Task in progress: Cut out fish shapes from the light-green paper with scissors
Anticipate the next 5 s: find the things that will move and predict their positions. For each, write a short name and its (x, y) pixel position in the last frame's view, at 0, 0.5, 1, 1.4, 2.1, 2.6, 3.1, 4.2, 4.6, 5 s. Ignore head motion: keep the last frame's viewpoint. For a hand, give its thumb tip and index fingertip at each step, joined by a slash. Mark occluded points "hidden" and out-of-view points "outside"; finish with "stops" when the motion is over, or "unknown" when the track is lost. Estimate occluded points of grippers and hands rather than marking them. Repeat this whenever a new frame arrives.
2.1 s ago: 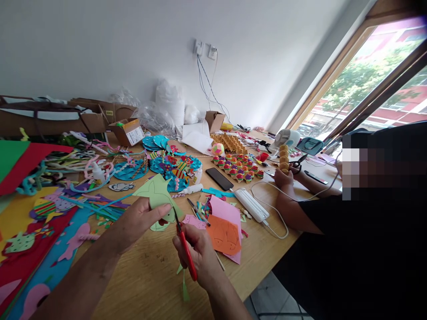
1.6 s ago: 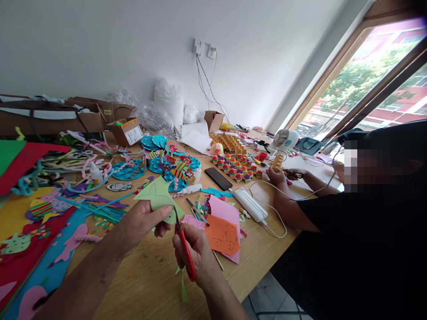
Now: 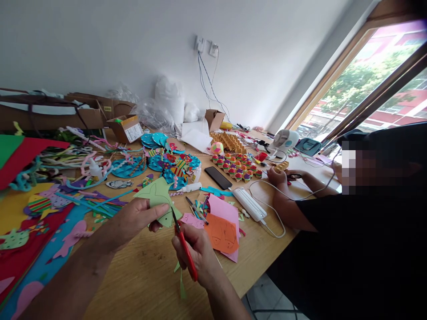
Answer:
light-green paper with fish outline: (159, 197) (157, 200) (159, 199) (164, 199) (168, 201) (166, 201) (164, 202) (166, 203) stops

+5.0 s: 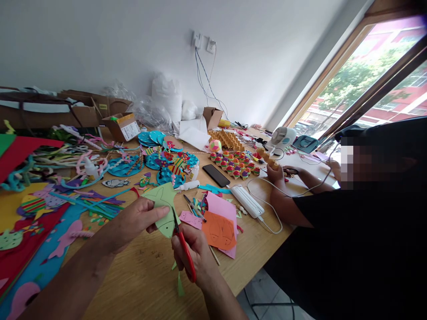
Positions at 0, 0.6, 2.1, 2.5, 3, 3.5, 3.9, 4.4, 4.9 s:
light-green paper with fish outline: (164, 203) (166, 204) (165, 209) (166, 206) (167, 218) (165, 219) stops
left hand: (172, 210)/(161, 227) (171, 209)/(161, 226) (172, 214)/(164, 227) (172, 210)/(167, 219) (172, 211)/(167, 221) (172, 209)/(170, 218) (172, 209)/(171, 218) (171, 208)/(177, 211) (172, 209)/(180, 212)

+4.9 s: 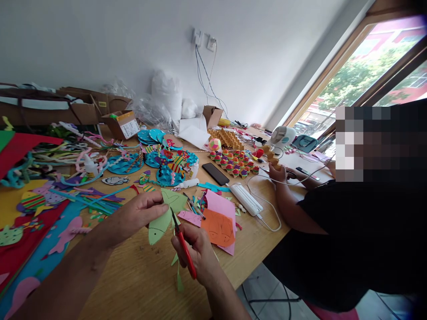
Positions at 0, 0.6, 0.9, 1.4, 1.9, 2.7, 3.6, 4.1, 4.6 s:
red-handled scissors: (183, 243) (183, 243) (183, 243) (184, 243) (183, 244) (187, 250) stops
light-green paper with fish outline: (164, 218) (164, 221) (164, 219) (166, 220) (165, 222) (181, 214) (185, 216) stops
left hand: (172, 206)/(180, 209) (173, 209)/(181, 211) (172, 204)/(178, 208) (173, 205)/(178, 209) (176, 203)/(172, 208) (177, 205)/(171, 210) (181, 209)/(177, 215) (180, 209)/(177, 215) (179, 205)/(177, 215)
right hand: (168, 238)/(182, 252) (170, 238)/(183, 251) (170, 239)/(181, 251) (170, 237)/(181, 251) (166, 238)/(180, 251) (172, 226)/(171, 249) (178, 227)/(173, 249) (178, 228)/(176, 249) (172, 228)/(173, 239)

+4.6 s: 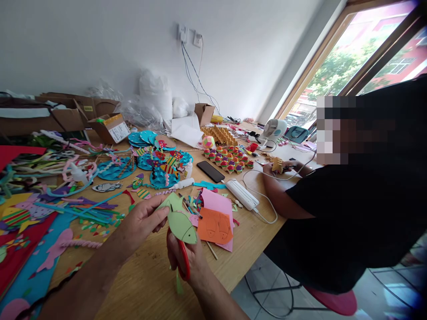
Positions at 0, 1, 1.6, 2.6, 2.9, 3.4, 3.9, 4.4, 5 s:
red-handled scissors: (183, 253) (185, 256) (185, 260) (186, 268) (198, 240) (172, 213) (182, 174) (149, 162) (152, 174)
light-green paper with fish outline: (179, 221) (180, 226) (179, 231) (176, 240) (163, 231) (150, 235) (134, 197) (94, 171) (93, 181)
left hand: (171, 208)/(169, 218) (172, 210)/(168, 221) (172, 213)/(167, 224) (174, 215)/(162, 227) (166, 211)/(157, 219) (163, 221)/(152, 228) (108, 175)/(110, 179) (126, 172)/(125, 173) (123, 174)/(121, 181)
right hand: (165, 232)/(168, 243) (166, 235)/(169, 249) (166, 240)/(169, 249) (169, 242)/(168, 256) (184, 232)/(188, 242) (161, 221)/(165, 218) (157, 185)/(169, 179) (125, 163)/(139, 164) (128, 176)/(139, 176)

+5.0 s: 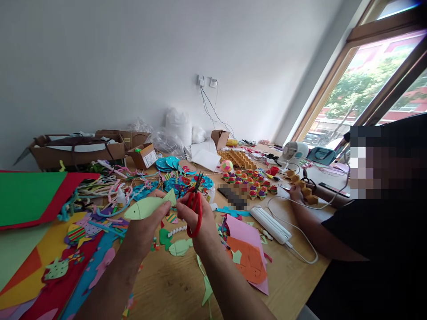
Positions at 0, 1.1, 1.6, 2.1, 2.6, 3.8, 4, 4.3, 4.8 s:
red-handled scissors: (194, 203) (184, 243) (185, 243) (186, 243) (187, 243) (190, 248) (190, 250) (192, 251) (193, 252)
light-green paper with fish outline: (149, 207) (147, 210) (149, 211) (150, 211) (151, 211) (154, 210) (154, 211) (155, 211) (157, 213)
left hand: (170, 201)/(168, 207) (168, 205)/(166, 207) (170, 204)/(169, 209) (173, 204)/(172, 211) (176, 205)/(174, 211) (176, 212)/(174, 212) (177, 212)/(175, 216) (177, 213)/(176, 218) (176, 216)/(174, 212)
right hand: (177, 205)/(183, 204) (168, 232)/(176, 247) (169, 232)/(177, 247) (172, 232)/(179, 247) (172, 234)/(180, 249) (174, 241)/(188, 256) (173, 242)/(186, 258) (174, 241)/(186, 258) (174, 243)/(190, 261)

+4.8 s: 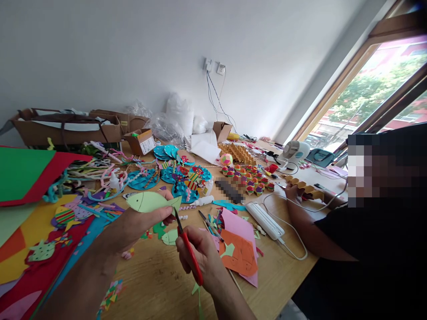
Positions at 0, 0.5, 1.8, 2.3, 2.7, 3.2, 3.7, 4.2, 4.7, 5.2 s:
red-handled scissors: (187, 245) (188, 248) (189, 252) (188, 253) (188, 252) (189, 251) (190, 251) (189, 251) (208, 227) (198, 193)
light-green paper with fish outline: (151, 202) (152, 203) (154, 205) (154, 206) (154, 206) (155, 206) (156, 206) (157, 206) (147, 194) (155, 201)
left hand: (172, 207)/(170, 202) (170, 210)/(168, 201) (167, 214)/(169, 209) (168, 215)/(169, 209) (167, 213)/(168, 209) (171, 212)/(168, 221) (172, 212)/(168, 224) (174, 212)/(170, 225) (169, 197)/(167, 199) (173, 203)/(172, 212)
right hand: (168, 235)/(184, 253) (169, 239)/(185, 256) (170, 247)/(189, 262) (171, 246)/(189, 260) (173, 247)/(191, 260) (177, 244)/(189, 259) (177, 244)/(191, 260) (175, 245)/(191, 260) (188, 227)/(196, 228) (178, 201)/(189, 198)

